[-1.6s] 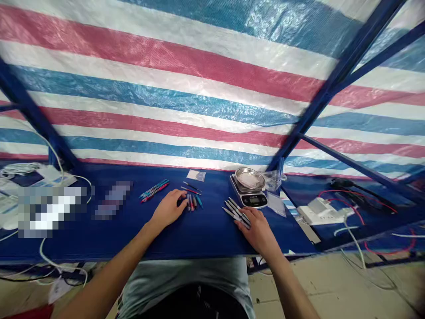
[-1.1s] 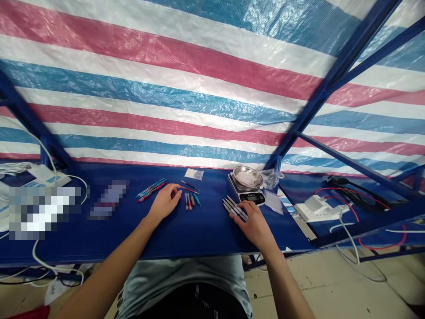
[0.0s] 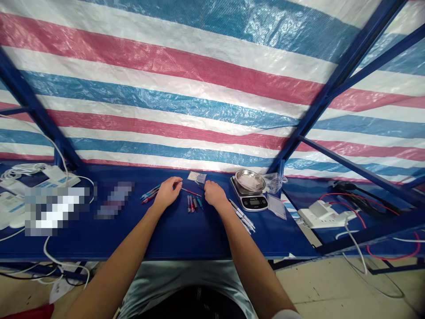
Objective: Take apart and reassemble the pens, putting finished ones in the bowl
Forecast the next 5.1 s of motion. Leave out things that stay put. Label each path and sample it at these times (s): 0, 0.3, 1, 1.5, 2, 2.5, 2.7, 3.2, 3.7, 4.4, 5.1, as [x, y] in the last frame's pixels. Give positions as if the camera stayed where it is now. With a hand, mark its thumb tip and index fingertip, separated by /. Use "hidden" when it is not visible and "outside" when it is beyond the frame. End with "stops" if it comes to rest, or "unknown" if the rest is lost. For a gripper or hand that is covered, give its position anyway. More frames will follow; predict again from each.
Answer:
thin blue pen barrel: [200, 180] [202, 179] [204, 179] [204, 180] [190, 185] [180, 175] [178, 177] [181, 179] [186, 186] [186, 187] [190, 187]
gray pen grip: [189, 204] [189, 204] [184, 193] [188, 188] [184, 188] [181, 187] [180, 187] [178, 192] hidden hidden hidden
gray pen cap: [195, 203] [195, 203] [195, 203] [195, 203] [195, 203] [195, 203] [195, 203] [195, 200] [197, 184] stops
left hand: [182, 183]/[184, 180] [179, 185]/[180, 183] [184, 198]/[189, 192] [186, 190]/[189, 185] [188, 190]/[189, 182] [183, 183]/[180, 173] [181, 181]/[180, 174] [184, 184]/[185, 181] [186, 186]/[189, 187] [188, 188]/[190, 188] [189, 190]/[192, 188]
right hand: [209, 192]/[206, 188] [204, 187]/[204, 184] [202, 180]/[200, 180] [203, 177]/[202, 182] [194, 184]/[192, 188] [193, 196]/[194, 194] [193, 212]/[192, 195] [195, 210]/[193, 195] [201, 186]/[196, 179] [204, 182]/[198, 180] [204, 179]/[201, 183]

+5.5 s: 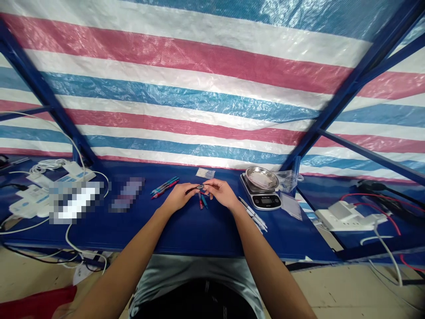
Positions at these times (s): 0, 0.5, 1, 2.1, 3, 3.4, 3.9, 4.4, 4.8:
thin blue pen barrel: [197, 187] [198, 188] [199, 190] [177, 181] hidden hidden hidden hidden hidden
thin red pen barrel: hidden hidden hidden [199, 191] [206, 187] [206, 189] [202, 191] [193, 175] [202, 182]
red pen grip: [201, 202] [201, 202] [201, 202] [201, 202] [190, 188] [190, 187] [192, 190] [184, 181] [192, 184]
teal pen cap: [205, 201] [205, 201] [205, 201] [205, 201] [205, 201] [205, 201] [205, 201] [206, 197] [217, 180]
gray pen cap: [205, 186] [204, 187] [203, 190] [181, 178] hidden hidden hidden hidden hidden
left hand: [198, 191]/[202, 188] [198, 192]/[201, 188] [198, 192]/[201, 189] [179, 182]/[179, 180] [190, 190]/[194, 186] [190, 188]/[193, 184] [194, 191]/[198, 188] [189, 180]/[190, 177] [194, 184]/[198, 183]
right hand: [204, 187]/[203, 186] [203, 189]/[204, 189] [204, 185]/[207, 195] [205, 189]/[206, 189] [213, 193]/[210, 189] [212, 192]/[206, 191] [206, 190]/[202, 191] [202, 200]/[201, 198] [210, 181]/[212, 178]

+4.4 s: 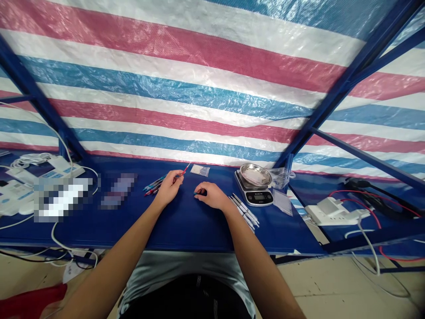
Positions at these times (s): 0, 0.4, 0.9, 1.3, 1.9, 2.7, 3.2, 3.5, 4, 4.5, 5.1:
thin red pen barrel: [185, 170] [194, 177] [195, 179] [194, 182] [192, 185] [192, 186] [186, 180] [187, 179] [177, 179] hidden hidden
red pen grip: [178, 177] [186, 180] [186, 182] [188, 186] [186, 187] [186, 187] [188, 188] [188, 189] hidden hidden hidden
teal pen cap: [198, 193] [209, 175] [209, 176] [204, 180] [198, 185] [197, 186] [185, 175] [186, 173] [181, 177] [176, 177] hidden
left hand: [183, 176]/[185, 173] [188, 180]/[192, 179] [190, 182]/[193, 182] [192, 186]/[197, 184] [191, 188]/[193, 177] [191, 188]/[193, 178] [191, 182]/[187, 182] [191, 182]/[185, 180] [180, 181]/[177, 181] [172, 181]/[168, 169] [179, 180]/[178, 168]
right hand: [196, 196]/[195, 195] [204, 177]/[206, 175] [204, 177]/[207, 174] [199, 183]/[200, 179] [198, 185]/[198, 186] [199, 182]/[201, 190] [207, 174]/[203, 182] [204, 176]/[202, 182] [205, 178]/[205, 181] [206, 178]/[206, 181] [243, 213]/[249, 204]

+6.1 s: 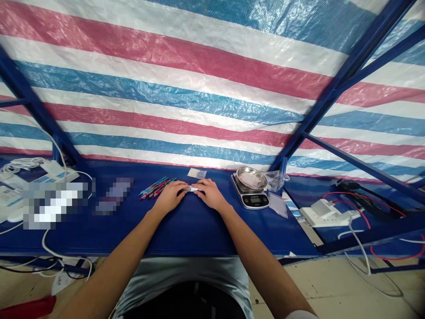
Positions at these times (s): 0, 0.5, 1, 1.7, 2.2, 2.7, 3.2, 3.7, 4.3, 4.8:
left hand: [187, 191]/[192, 187] [189, 186]/[188, 182] [185, 181]/[188, 176] [183, 178]/[183, 176] [183, 178]/[184, 178] [184, 178]/[184, 178] [180, 176]/[180, 177] [179, 176]/[179, 177] [182, 182]/[181, 176] [181, 185]/[180, 181]
right hand: [195, 192]/[191, 186] [199, 186]/[196, 185] [200, 183]/[195, 194] [201, 183]/[199, 186] [200, 183]/[198, 187] [200, 184]/[199, 187] [205, 183]/[206, 181] [209, 180]/[211, 181] stops

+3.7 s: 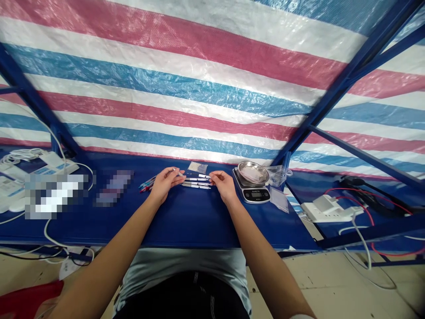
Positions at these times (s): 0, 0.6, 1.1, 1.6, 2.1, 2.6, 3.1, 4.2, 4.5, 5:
gray pointed pen grip: [179, 172] hidden hidden [177, 173] [175, 169] [174, 168] hidden hidden [187, 200] [187, 200]
left hand: [179, 169]/[179, 170] [182, 175]/[182, 169] [182, 178]/[181, 174] [179, 172]/[178, 171] [172, 168]/[175, 165] [170, 168]/[175, 162] [175, 167]/[175, 166] [190, 190]/[188, 186] [187, 182]/[190, 181] [194, 195]/[194, 188]

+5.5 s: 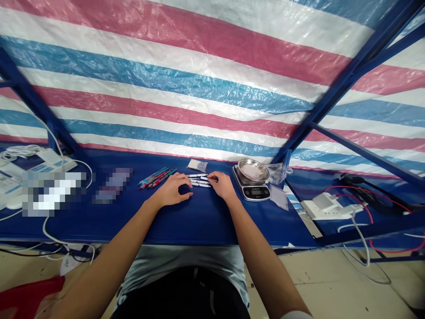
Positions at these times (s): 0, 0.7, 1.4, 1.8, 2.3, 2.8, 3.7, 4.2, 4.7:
white pen with dark barrel: [201, 175] [199, 175] [199, 175] [198, 176] [196, 175] [194, 175] [190, 176] stops
white pen cap: hidden hidden hidden hidden [207, 172] [191, 182] [168, 189] stops
left hand: [193, 193]/[193, 189] [193, 180]/[197, 180] [194, 180]/[198, 180] [194, 179]/[199, 175] [193, 178]/[195, 171] [190, 187]/[193, 172] unknown
right hand: [210, 179]/[207, 178] [207, 180]/[204, 183] [212, 179]/[204, 177] [206, 178]/[199, 176] [208, 173]/[209, 164] [192, 180]/[190, 178] [200, 179]/[197, 176] [200, 178]/[198, 176] [198, 186]/[198, 180]

